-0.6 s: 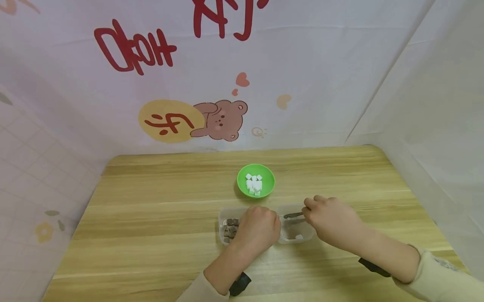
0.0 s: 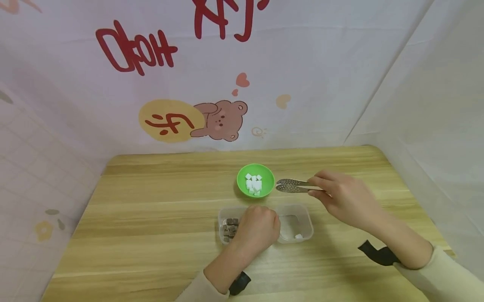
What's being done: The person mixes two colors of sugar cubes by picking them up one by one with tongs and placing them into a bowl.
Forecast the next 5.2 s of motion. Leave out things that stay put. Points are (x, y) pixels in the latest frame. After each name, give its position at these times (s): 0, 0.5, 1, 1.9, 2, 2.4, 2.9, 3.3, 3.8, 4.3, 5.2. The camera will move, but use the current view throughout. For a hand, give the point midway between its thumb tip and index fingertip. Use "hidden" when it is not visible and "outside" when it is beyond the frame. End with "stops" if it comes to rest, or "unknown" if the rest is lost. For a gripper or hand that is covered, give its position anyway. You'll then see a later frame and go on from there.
metal tongs: (304, 186) (283, 171) (290, 174) (308, 209) (308, 210) (304, 220) (301, 223) (305, 221) (307, 197) (291, 171) (297, 168)
white sugar cube: (278, 186) (257, 168) (245, 181) stops
white sugar cube: (299, 237) (299, 237) (299, 237) (299, 237) (299, 237) hidden hidden hidden (284, 202) (266, 170) (264, 186)
right hand: (310, 192) (287, 175) (294, 178) (317, 213) (317, 216) (322, 218) (316, 216) (316, 224) (314, 199) (296, 175) (302, 171)

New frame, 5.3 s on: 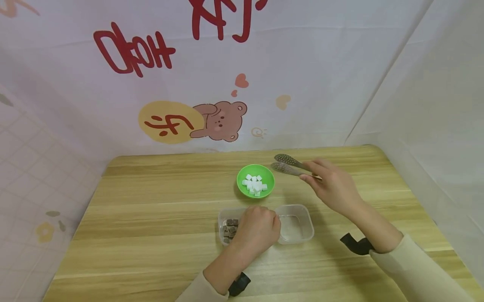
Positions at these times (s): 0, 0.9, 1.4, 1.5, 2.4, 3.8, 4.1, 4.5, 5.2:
metal tongs: (298, 168) (293, 176) (277, 187) (276, 187) (263, 202) (244, 226) (245, 225) (248, 220) (273, 171)
brown sugar cube: hidden hidden hidden hidden hidden hidden hidden (229, 224) (249, 173)
left hand: (272, 225) (254, 202) (227, 200) (224, 201) (219, 215) (219, 218) stops
right hand: (304, 172) (298, 182) (282, 191) (281, 192) (266, 206) (265, 226) (267, 225) (263, 222) (278, 174)

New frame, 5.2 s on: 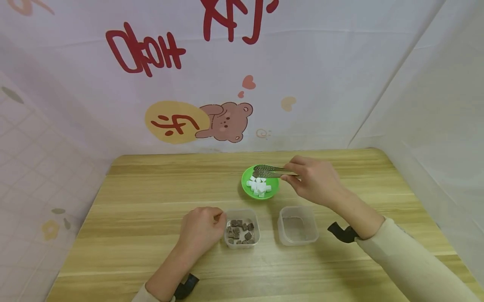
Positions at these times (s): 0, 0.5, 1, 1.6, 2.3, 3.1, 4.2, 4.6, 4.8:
metal tongs: (280, 172) (279, 175) (266, 206) (257, 223) (250, 228) (261, 208) (283, 180) (274, 193) (267, 206)
brown sugar cube: (256, 174) (256, 185) stops
brown sugar cube: hidden hidden hidden hidden (234, 232) (238, 213) (260, 191) (268, 184) (268, 184)
right hand: (284, 175) (284, 178) (271, 208) (266, 227) (262, 230) (268, 211) (287, 183) (277, 196) (271, 208)

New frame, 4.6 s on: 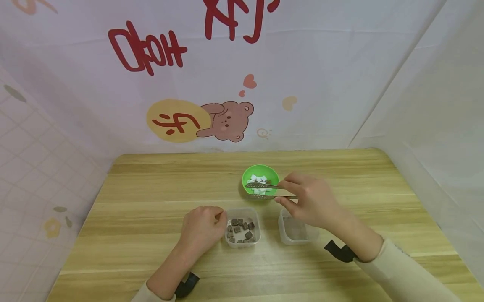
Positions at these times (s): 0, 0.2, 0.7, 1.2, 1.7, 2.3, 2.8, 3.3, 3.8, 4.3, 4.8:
metal tongs: (275, 191) (267, 204) (255, 219) (251, 222) (248, 225) (262, 205) (283, 175) (281, 182) (266, 208) (254, 217) (247, 222)
brown sugar cube: hidden hidden hidden hidden (234, 229) (238, 208) (259, 174) (262, 178) (265, 183) stops
right hand: (277, 195) (271, 207) (265, 221) (263, 223) (262, 222) (267, 208) (286, 179) (283, 186) (271, 211) (268, 220) (267, 225)

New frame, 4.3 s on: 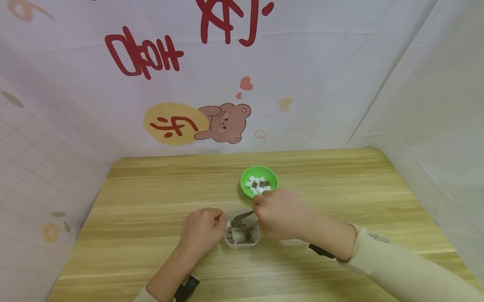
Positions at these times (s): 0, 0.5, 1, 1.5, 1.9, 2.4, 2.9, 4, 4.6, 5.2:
metal tongs: (252, 218) (245, 223) (250, 218) (261, 203) (277, 178) (282, 178) (267, 202) (250, 219) (247, 221) (261, 215)
brown sugar cube: (243, 226) (242, 225) (239, 222) (237, 208) (252, 177) (259, 175) stops
right hand: (266, 220) (265, 225) (268, 221) (268, 207) (280, 184) (284, 182) (271, 204) (266, 223) (263, 223) (267, 220)

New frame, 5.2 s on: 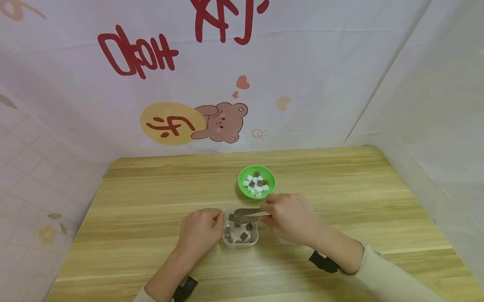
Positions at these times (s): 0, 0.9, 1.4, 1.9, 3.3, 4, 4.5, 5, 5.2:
metal tongs: (258, 215) (275, 183) (276, 184) (267, 205) (245, 217) (251, 218) (261, 210) (271, 176) (276, 174)
brown sugar cube: (232, 217) (250, 180) (254, 180) (254, 180) (254, 180) (254, 180) (254, 180) hidden hidden
brown sugar cube: (237, 224) (237, 224) (237, 224) (237, 224) (237, 224) (239, 222) (238, 216) (246, 176) (252, 173)
right hand: (265, 219) (281, 187) (283, 189) (271, 207) (262, 219) (267, 219) (270, 213) (276, 181) (279, 178)

